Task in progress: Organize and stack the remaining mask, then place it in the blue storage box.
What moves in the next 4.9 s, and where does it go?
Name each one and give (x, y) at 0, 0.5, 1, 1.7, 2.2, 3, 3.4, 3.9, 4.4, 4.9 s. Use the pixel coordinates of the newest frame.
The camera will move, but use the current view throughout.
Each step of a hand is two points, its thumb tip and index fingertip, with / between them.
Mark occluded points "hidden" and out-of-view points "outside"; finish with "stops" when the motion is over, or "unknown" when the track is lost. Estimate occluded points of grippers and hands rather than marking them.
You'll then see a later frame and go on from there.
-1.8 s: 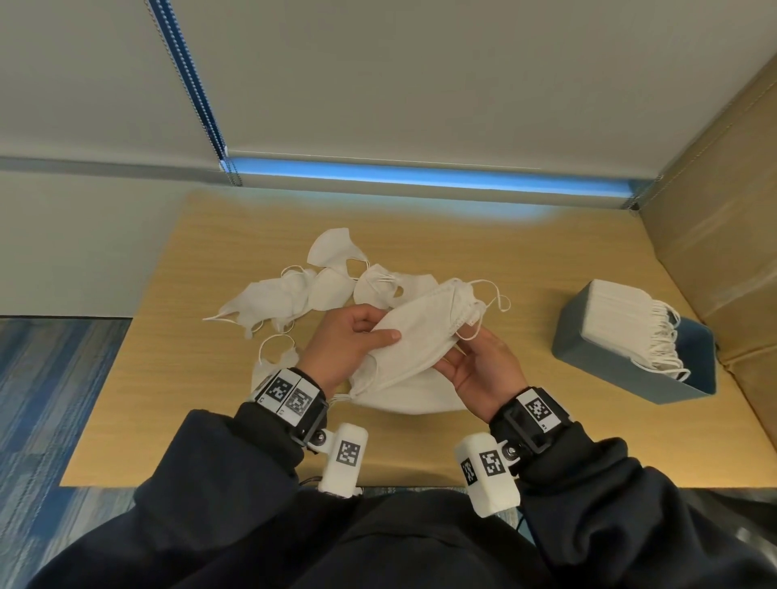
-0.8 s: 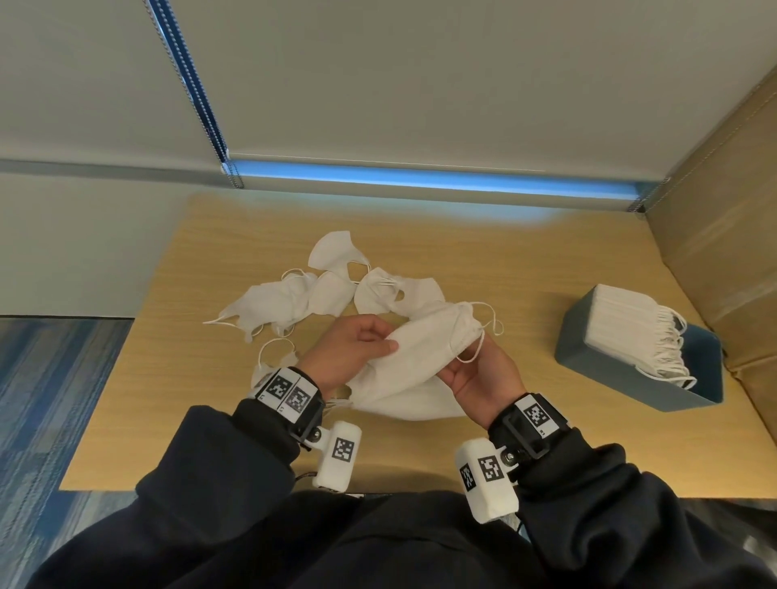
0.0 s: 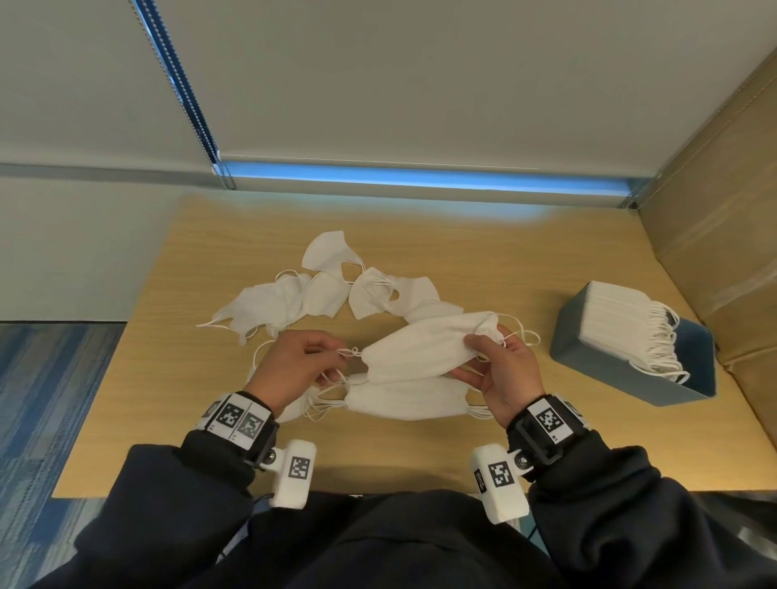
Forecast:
flat white face masks: (427, 346) (433, 334) (401, 365) (409, 396) hidden hidden hidden hidden hidden hidden
stack of flat white masks: (407, 398) (407, 398) (407, 398) (407, 398) (406, 396) (408, 394) (411, 385) (421, 383) (367, 352) (389, 273)
left hand: (343, 361)/(348, 357) (321, 309)/(314, 327) (289, 348)/(292, 330) (359, 378)/(351, 340) (370, 416)/(370, 396) (380, 403)/(389, 369) (399, 404)/(394, 366) (409, 394)/(408, 367) (378, 359)/(386, 344) (400, 269)/(400, 257)
right hand: (464, 343)/(465, 326) (483, 336)/(480, 329) (508, 364)/(510, 356) (466, 374)/(479, 341) (434, 418)/(417, 357) (424, 432)/(418, 364) (422, 400)/(419, 370) (433, 396)/(436, 383) (507, 288)/(526, 289) (427, 269)/(421, 248)

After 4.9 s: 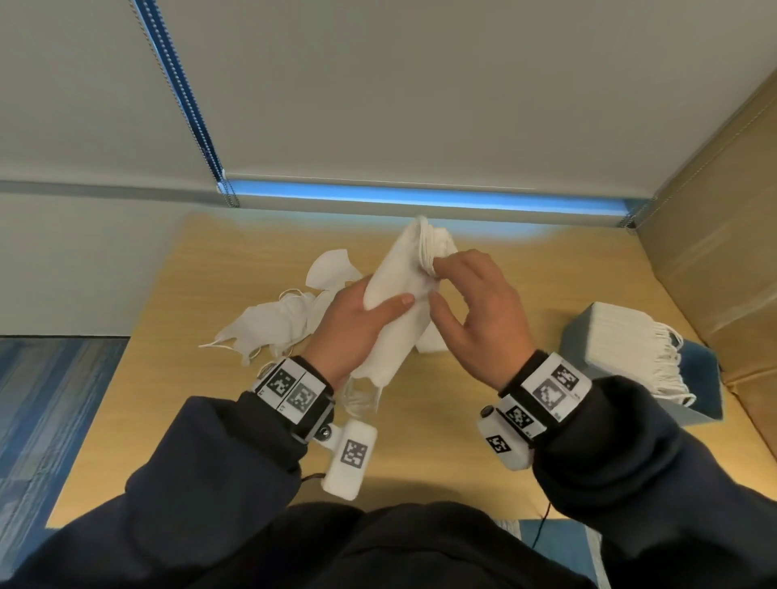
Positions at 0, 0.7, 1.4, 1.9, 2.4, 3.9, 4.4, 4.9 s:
stack of flat white masks: (402, 300) (432, 276) (528, 287) (513, 300) (470, 303) (571, 271) (617, 279) (611, 295)
blue storage box: (641, 364) (641, 364) (641, 364) (641, 364) (641, 364) (641, 364) (659, 356) (652, 356)
left hand: (410, 293)/(409, 281) (433, 280)/(435, 255) (395, 301)/(408, 306) (380, 278)/(378, 287) (396, 320)/(395, 338) (567, 303)/(559, 270) (605, 309)/(603, 274) (596, 326)/(589, 293)
right hand: (438, 294)/(431, 272) (505, 215)/(502, 191) (573, 252)/(586, 250) (557, 282)/(569, 277) (488, 282)/(490, 264) (612, 391)/(619, 318) (607, 393)/(587, 332) (608, 393)/(585, 326)

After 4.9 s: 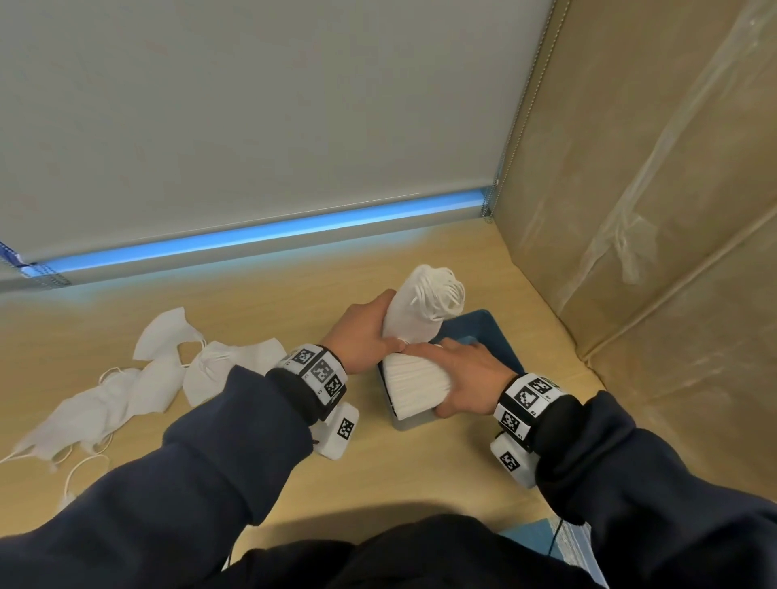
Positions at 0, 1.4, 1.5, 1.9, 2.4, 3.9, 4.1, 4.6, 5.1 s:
stack of flat white masks: (420, 306) (442, 341) (439, 339) hidden hidden hidden hidden hidden hidden
blue storage box: (453, 367) (444, 369) (443, 370) (428, 343) (414, 319) stops
folded white mask: (80, 512) (80, 512) (80, 512) (80, 512) (80, 512) (88, 456) (91, 463) (124, 453) (129, 456)
folded white mask: (279, 380) (279, 380) (279, 380) (279, 380) (279, 380) (183, 436) (229, 445) (167, 440) (165, 447)
left hand: (408, 343)/(402, 308) (399, 336)/(409, 343) (384, 329)/(392, 334) (366, 325)/(374, 336) (272, 355)/(281, 350) (110, 437)/(112, 418) (99, 439)/(110, 429) (124, 434)/(125, 421) (143, 430)/(137, 398)
right hand: (434, 410)/(404, 344) (464, 340)/(458, 328) (472, 317)/(468, 311) (477, 320)/(470, 314) (393, 301)/(390, 287) (218, 420)/(202, 415) (257, 420)/(244, 421) (176, 405)/(176, 396) (175, 431)/(179, 415)

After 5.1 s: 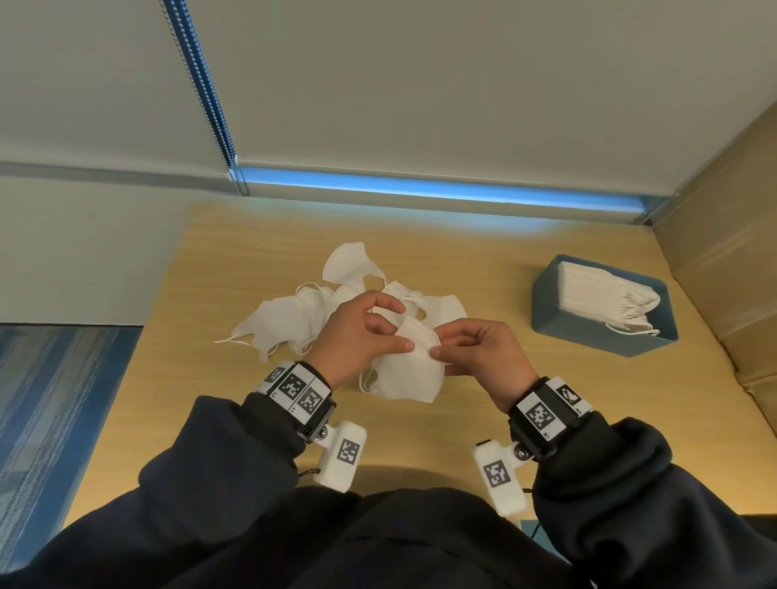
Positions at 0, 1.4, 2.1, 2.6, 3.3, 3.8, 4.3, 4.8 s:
folded white mask: (408, 364) (411, 399) (409, 400) (427, 380) (414, 393) (411, 397) (405, 400) (405, 400)
folded white mask: (444, 310) (444, 310) (444, 310) (444, 310) (444, 310) (444, 310) (444, 310) (448, 328)
left hand: (412, 344)/(402, 315) (360, 395)/(361, 390) (380, 391)/(375, 373) (398, 379)/(393, 375) (390, 381)/(385, 371) (386, 388)/(383, 373) (372, 340)/(368, 323) (336, 327)/(330, 308)
right hand: (432, 353)/(431, 340) (438, 389)/(439, 384) (434, 385)/(438, 384) (440, 358)/(440, 360) (438, 376)/(439, 379) (432, 385)/(437, 383) (458, 336)/(462, 337) (473, 339)/(464, 331)

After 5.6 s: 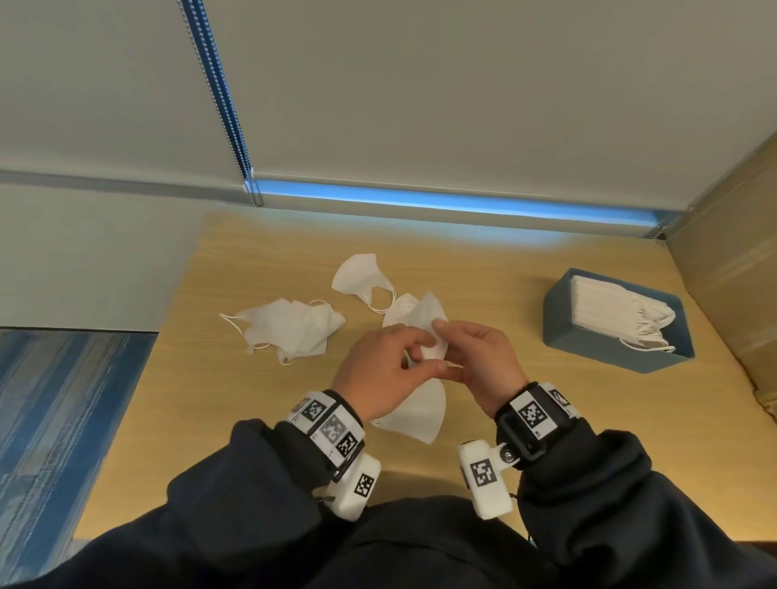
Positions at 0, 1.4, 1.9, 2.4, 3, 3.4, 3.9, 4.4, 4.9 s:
folded white mask: (430, 325) (432, 376) hidden hidden hidden hidden hidden hidden hidden
folded white mask: (419, 334) (418, 373) (418, 402) (418, 405) (417, 405) (419, 411) (410, 412) stops
folded white mask: (399, 308) (399, 308) (399, 308) (399, 308) (399, 308) (399, 308) (393, 323) (406, 314) (415, 335)
folded white mask: (270, 324) (270, 324) (270, 324) (270, 324) (270, 324) (270, 324) (270, 324) (259, 314) (272, 247)
left hand: (445, 364)/(437, 347) (410, 355)/(403, 344) (373, 395)/(367, 383) (369, 395)/(363, 387) (365, 396)/(363, 389) (397, 404)/(402, 399) (278, 319)/(277, 303) (273, 323)/(267, 292) (295, 270)/(286, 267)
right hand: (437, 325)/(425, 335) (439, 359)/(440, 360) (440, 394)/(444, 391) (439, 400)/(446, 395) (437, 400)/(446, 394) (433, 407)/(432, 395) (403, 327)/(377, 314) (409, 296)/(410, 291) (431, 311)/(424, 317)

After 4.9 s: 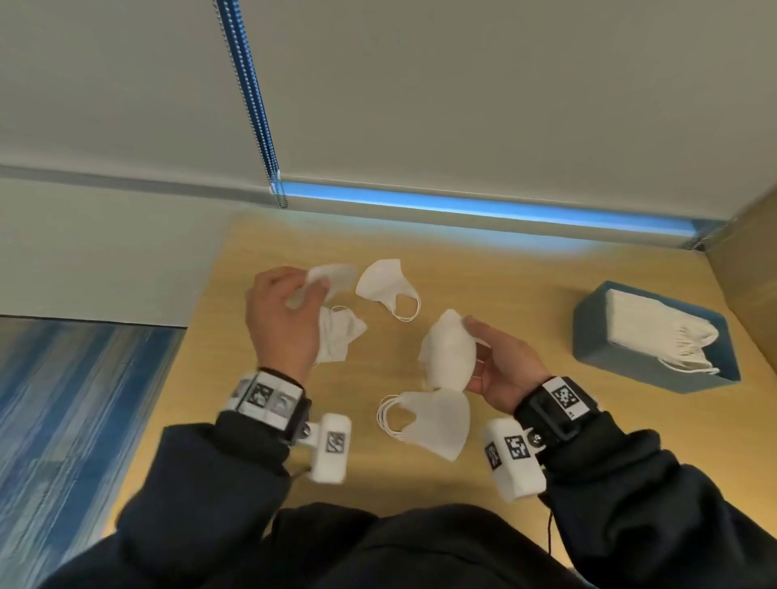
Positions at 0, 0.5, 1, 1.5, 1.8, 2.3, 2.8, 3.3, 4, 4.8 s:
folded white mask: (448, 352) (443, 355) (444, 375) (433, 390) (431, 385) (432, 390) hidden hidden hidden hidden
folded white mask: (328, 281) (422, 364) (425, 383) (418, 388) (417, 383) (417, 387) (440, 411) (437, 419) stops
left hand: (325, 280)/(315, 276) (411, 336)/(409, 322) (417, 354)/(412, 353) (416, 361)/(407, 350) (412, 363)/(406, 351) (414, 365)/(407, 355) (391, 411)/(392, 393) (387, 406)/(383, 395) (430, 420)/(433, 406) (308, 330)/(297, 312)
right hand: (462, 324)/(453, 330) (441, 357)/(434, 339) (442, 357)/(438, 357) (440, 374)/(435, 360) (438, 372)/(436, 363) (438, 374)/(438, 373) (469, 393)/(469, 385) (466, 413)/(470, 407) (457, 409)/(467, 405) (371, 274)/(376, 260)

